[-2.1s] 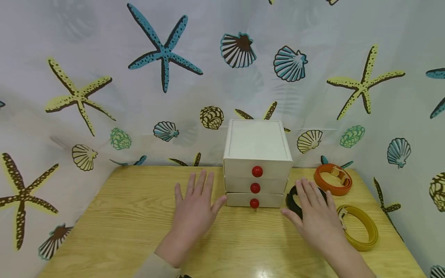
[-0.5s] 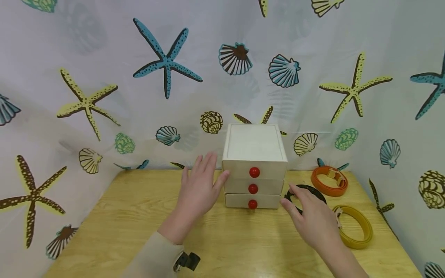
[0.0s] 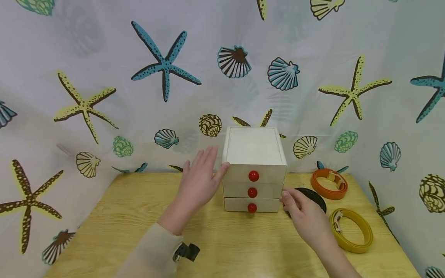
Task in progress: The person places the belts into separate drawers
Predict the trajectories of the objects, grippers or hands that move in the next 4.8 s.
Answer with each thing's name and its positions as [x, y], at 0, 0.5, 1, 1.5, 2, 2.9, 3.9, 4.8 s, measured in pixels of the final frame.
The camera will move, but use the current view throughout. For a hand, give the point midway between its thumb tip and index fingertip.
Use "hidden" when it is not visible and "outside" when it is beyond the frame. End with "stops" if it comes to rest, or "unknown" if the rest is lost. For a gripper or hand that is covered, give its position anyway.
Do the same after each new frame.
white three-drawer cabinet: [254, 163] [254, 163] [254, 163] [254, 163] [254, 163] [250, 164] [244, 164] [244, 164]
white drawer with red knob: [254, 173] [254, 173] [254, 173] [254, 173] [254, 173] [249, 174] [244, 175] [244, 176]
left hand: [211, 154] [218, 143] [219, 137] [221, 134] [221, 135] [218, 139] [212, 136] [211, 136]
right hand: [264, 184] [257, 182] [252, 179] [247, 179] [270, 168] unknown

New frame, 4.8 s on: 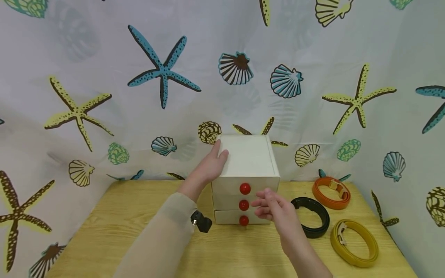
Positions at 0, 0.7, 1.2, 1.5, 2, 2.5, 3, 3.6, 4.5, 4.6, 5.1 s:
white drawer with red knob: [245, 185] [245, 185] [245, 185] [245, 185] [245, 186] [244, 187] [244, 189] [245, 192] [246, 195] stops
right hand: [244, 186] [232, 189] [228, 187] [228, 185] [228, 184] [228, 186] [229, 190] [229, 195] [228, 203] [228, 204] [228, 209]

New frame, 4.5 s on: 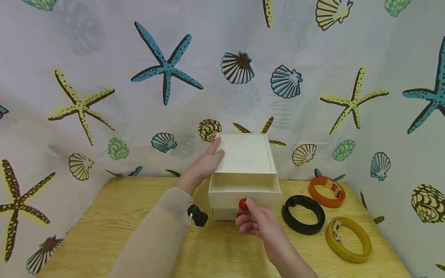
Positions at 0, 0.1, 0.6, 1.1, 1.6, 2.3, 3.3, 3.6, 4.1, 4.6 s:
white drawer with red knob: [245, 192] [245, 191] [245, 195] [246, 198] [246, 200] stops
right hand: [228, 199] [227, 200] [228, 204] [228, 208] [229, 214] [228, 218] [232, 220] [235, 221] [245, 220] [257, 222]

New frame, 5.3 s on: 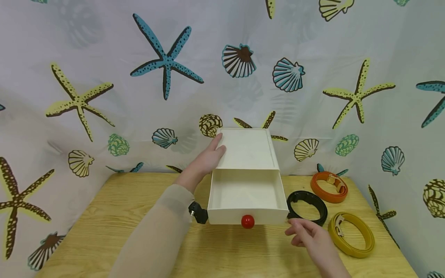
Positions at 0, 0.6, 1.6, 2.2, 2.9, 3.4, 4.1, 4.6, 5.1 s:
right hand: [271, 212] [277, 205] [275, 203] stops

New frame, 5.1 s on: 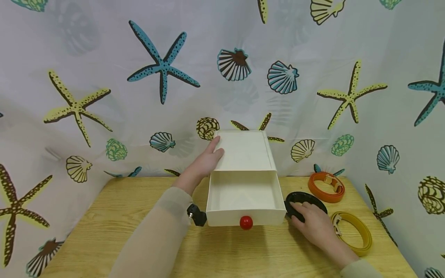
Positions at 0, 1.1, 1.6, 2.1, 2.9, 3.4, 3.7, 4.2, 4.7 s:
coiled black belt: [306, 210] [312, 202] [313, 198] [315, 193] [300, 189] [285, 183] [276, 182] [261, 185] [251, 189]
right hand: [272, 203] [279, 197] [280, 195] [282, 192] [269, 189] [255, 187] [247, 187] [234, 190] [225, 194]

